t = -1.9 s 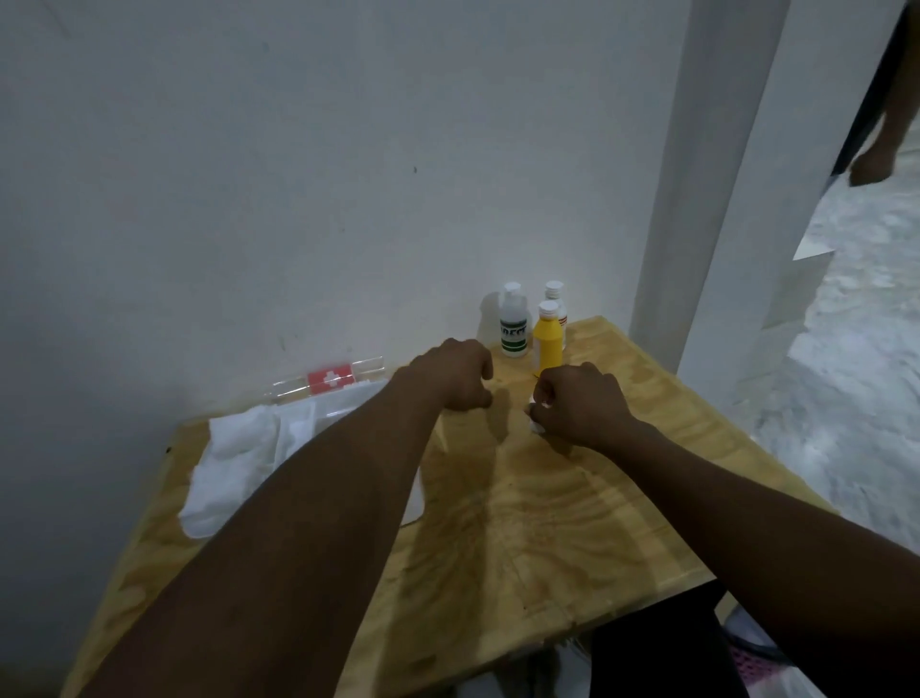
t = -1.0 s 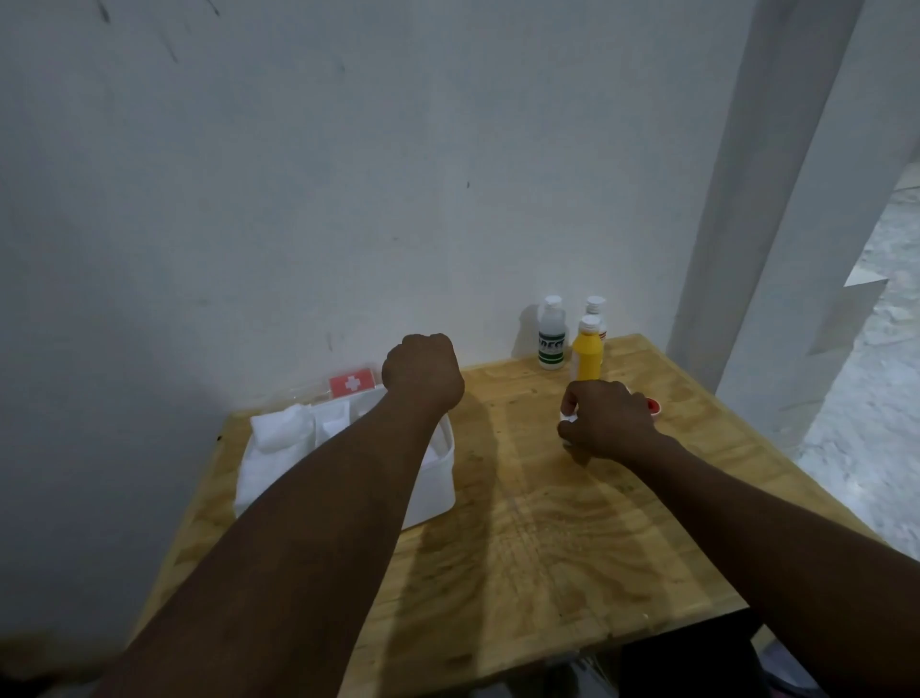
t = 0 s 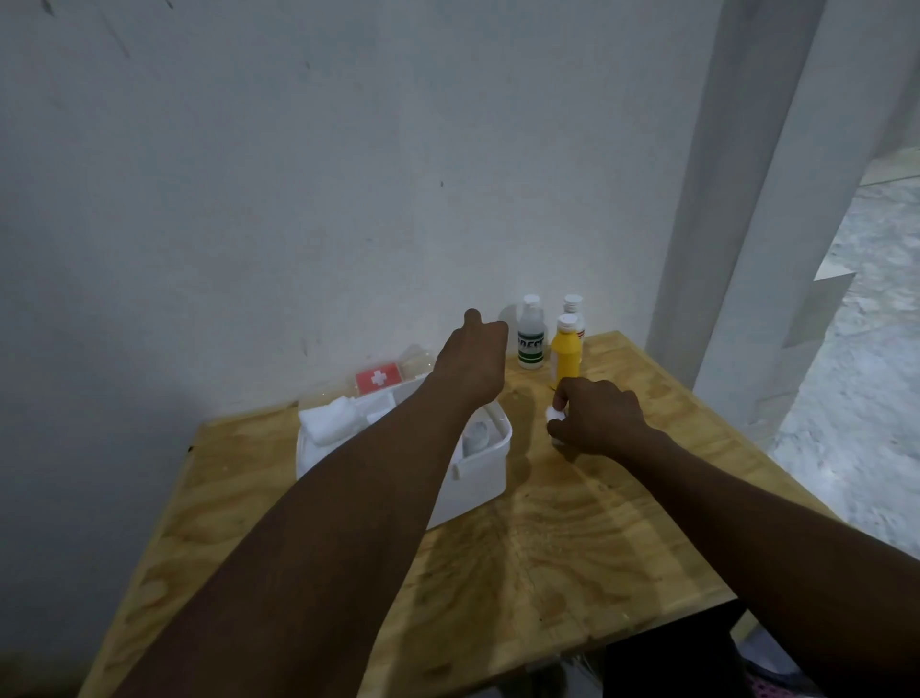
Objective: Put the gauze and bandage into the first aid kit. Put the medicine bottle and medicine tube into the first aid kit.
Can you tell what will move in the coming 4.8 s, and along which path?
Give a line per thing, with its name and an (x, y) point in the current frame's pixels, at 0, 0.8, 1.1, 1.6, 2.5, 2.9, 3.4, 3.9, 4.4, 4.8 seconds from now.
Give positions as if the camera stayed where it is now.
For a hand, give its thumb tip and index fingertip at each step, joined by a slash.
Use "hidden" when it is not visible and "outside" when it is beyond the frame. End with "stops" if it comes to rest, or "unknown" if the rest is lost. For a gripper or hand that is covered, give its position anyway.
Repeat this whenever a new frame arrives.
white first aid kit with clear lid: (405, 449) (430, 462) stops
white medicine tube with blue print: (555, 416) (530, 403) (515, 353) (412, 422) (414, 450) stops
red and white tape roll: (628, 405) (628, 405) (628, 405) (628, 405) (628, 405) (631, 405) (654, 411) (594, 337) (410, 387) (401, 409)
red and white tape roll: hidden hidden hidden hidden (617, 431) (627, 426) (639, 430) (543, 320) (386, 363) (395, 370)
left hand: (478, 367)/(494, 343) (389, 346)/(371, 351) (373, 379)/(372, 384) (360, 365)/(368, 397) (456, 335)/(454, 322) (628, 427)/(608, 405) (644, 429)/(622, 418) (546, 319)/(530, 322) (395, 369)/(385, 359) (400, 378)/(393, 367)
right hand: (546, 421)/(558, 405) (524, 401)/(535, 387) (505, 356)/(517, 341) (400, 408)/(399, 398) (587, 351)/(581, 351) (627, 414)/(630, 405) (644, 418)/(654, 416) (588, 337)/(600, 342) (400, 406)/(404, 390) (399, 414)/(390, 408)

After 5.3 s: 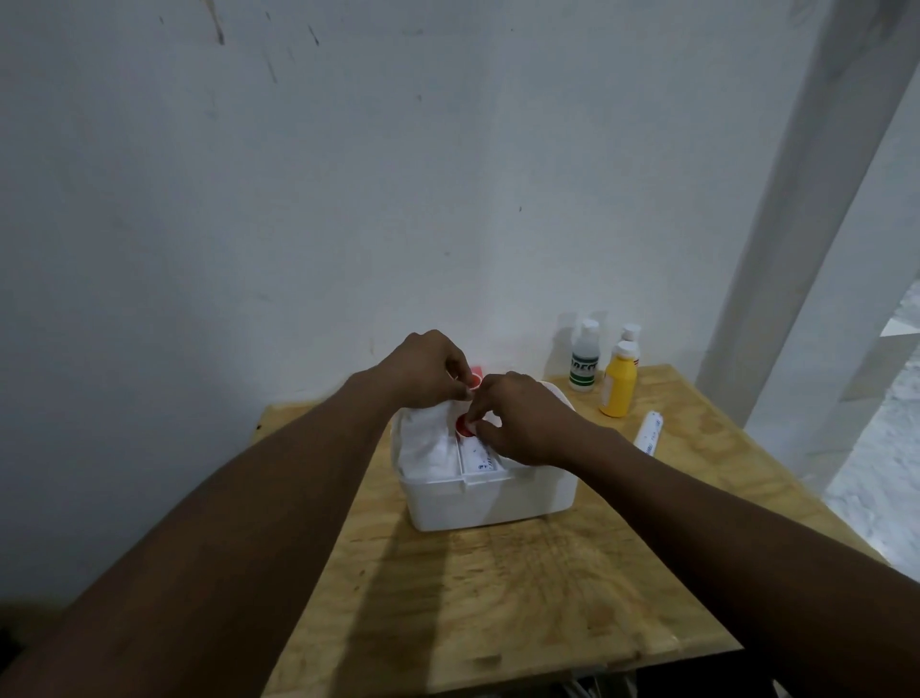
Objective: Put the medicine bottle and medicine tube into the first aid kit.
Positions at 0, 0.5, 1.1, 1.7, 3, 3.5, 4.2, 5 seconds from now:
red and white tape roll: (473, 380) (465, 397) (471, 411) hidden (463, 408) stops
white wrapped bandage roll: (648, 433) (648, 433) (648, 433) (648, 433) (611, 338) (577, 396) (568, 436) (565, 443)
yellow bottle with white cap: (620, 381) (620, 381) (620, 381) hidden (546, 340) (516, 403) (513, 447) (517, 453)
left hand: (471, 393)/(468, 384) (461, 400)/(458, 397) (467, 401)/(459, 406) (543, 366)/(540, 352) (557, 291)/(542, 290) (529, 354)/(518, 351) (526, 425)/(520, 414) (530, 439)/(526, 427)
right hand: (471, 419)/(461, 419) (494, 410)/(486, 408) (520, 404)/(513, 405) (610, 384)/(609, 377) (610, 342)/(615, 333) (562, 412)/(559, 390) (554, 439)/(548, 428) (557, 439)/(545, 434)

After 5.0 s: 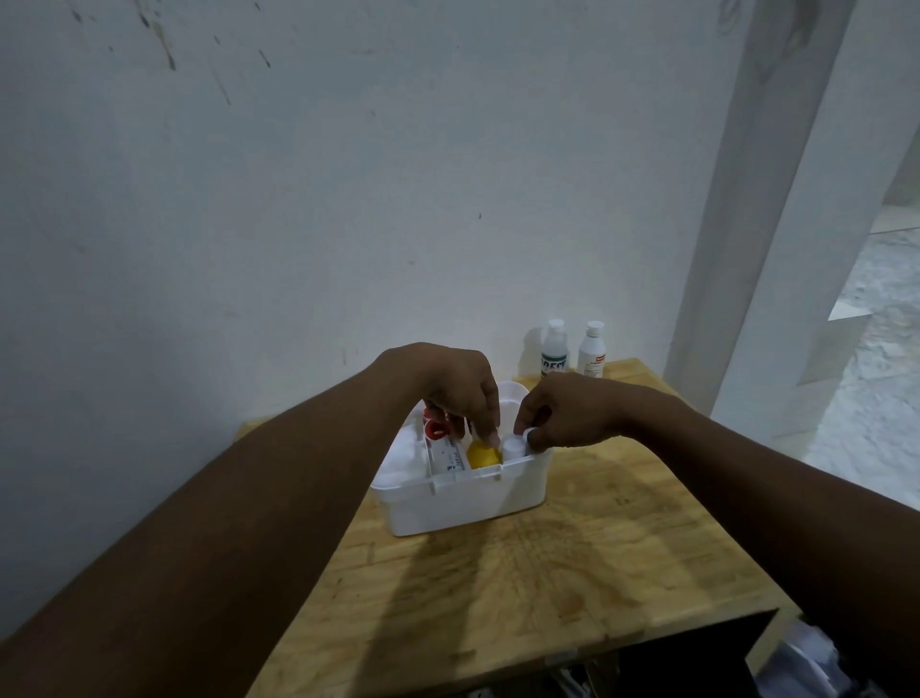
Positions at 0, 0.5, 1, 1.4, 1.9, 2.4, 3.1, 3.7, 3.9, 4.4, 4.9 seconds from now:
yellow bottle with white cap: (484, 452) (504, 418) (506, 425) (508, 426) (507, 421) (517, 415) stops
left hand: (497, 438)/(493, 427) (513, 398)/(506, 388) (507, 413)/(502, 400) (495, 420)/(493, 410) (479, 443)/(480, 437) (489, 465)/(488, 448) (490, 453)/(490, 441) (481, 438)/(487, 432) (485, 447)/(489, 436) (486, 413)/(501, 408) (486, 437)/(488, 434)
right hand: (523, 436)/(512, 432) (524, 432)/(518, 430) (525, 434)/(520, 430) (523, 421)/(524, 416) (500, 419)/(503, 404) (520, 399)/(520, 394) (520, 403)/(519, 396) stops

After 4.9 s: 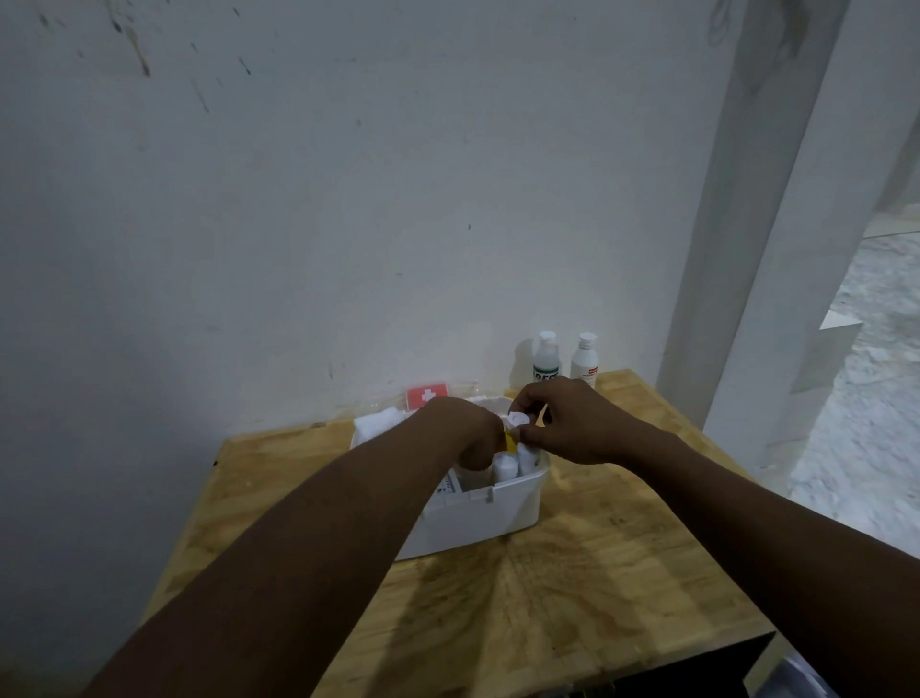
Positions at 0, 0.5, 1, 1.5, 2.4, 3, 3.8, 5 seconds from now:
yellow bottle with white cap: (512, 436) (511, 431) (491, 414) (411, 351) (400, 366) (448, 367) (480, 452) (485, 457)
left hand: (477, 455)/(479, 452) (509, 447)/(514, 429) (498, 395)/(480, 381) (417, 315)/(397, 314) (405, 328)/(388, 328) (455, 332)/(437, 324) (486, 439)/(484, 420) (504, 359)/(510, 357)
right hand: (515, 427)/(513, 419) (507, 419)/(510, 417) (516, 389)/(515, 390) (452, 463)/(465, 456) (458, 470)/(465, 471) (477, 473)/(470, 453) (501, 461)/(485, 458) (531, 363)/(522, 370)

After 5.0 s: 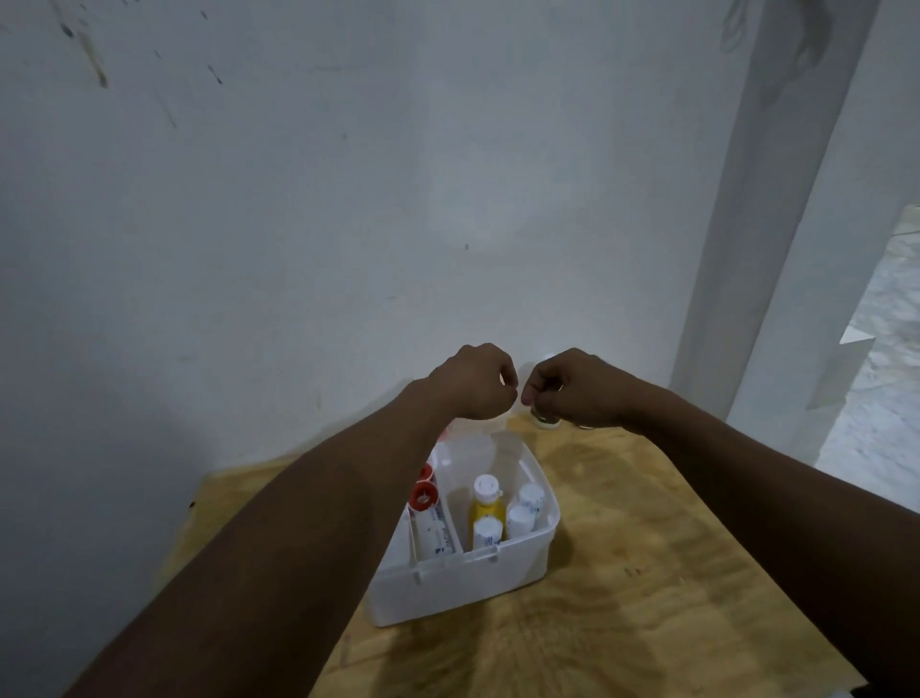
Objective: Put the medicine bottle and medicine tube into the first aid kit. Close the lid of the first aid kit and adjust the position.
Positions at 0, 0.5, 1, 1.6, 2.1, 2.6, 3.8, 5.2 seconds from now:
white bottle with green label: (545, 414) (555, 383) (554, 387) (494, 357) (455, 443) (458, 499) (461, 484) (461, 484)
white bottle with red label: hidden (587, 395) (590, 403) (538, 354) (501, 451) (514, 478) stops
left hand: (506, 391)/(513, 387) (554, 398)/(561, 365) (552, 376)/(558, 357) (510, 311)/(483, 299) (477, 395)/(453, 382) (478, 468)/(460, 450) (355, 455)/(355, 471) (324, 419)/(343, 425)
right hand: (536, 398)/(527, 404) (586, 388)/(588, 350) (580, 388)/(583, 381) (535, 311)/(538, 306) (487, 420)/(486, 410) (503, 469)/(498, 457) (492, 423)/(506, 433) (540, 367)/(519, 398)

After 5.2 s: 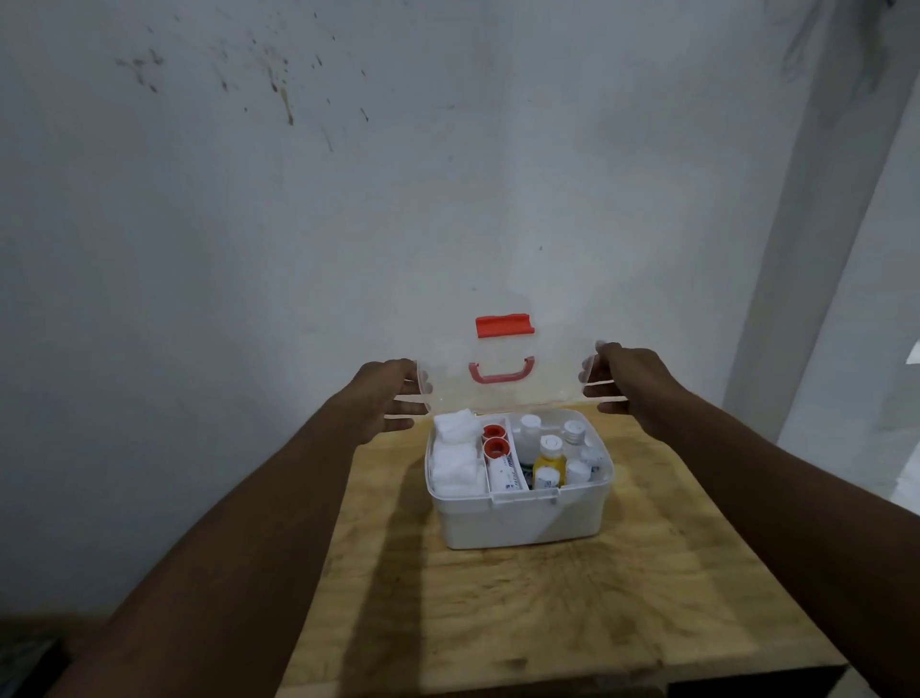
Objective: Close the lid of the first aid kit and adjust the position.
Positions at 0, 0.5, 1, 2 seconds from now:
white first aid kit with clear lid: (519, 482) (520, 480) (515, 484) (530, 426)
left hand: (421, 375)/(433, 384) (467, 401)/(453, 410) (476, 399)/(464, 409) (448, 375)/(473, 394)
right hand: (600, 346)/(581, 372) (567, 402)/(576, 397) (523, 512)/(518, 405) (606, 373)/(584, 378)

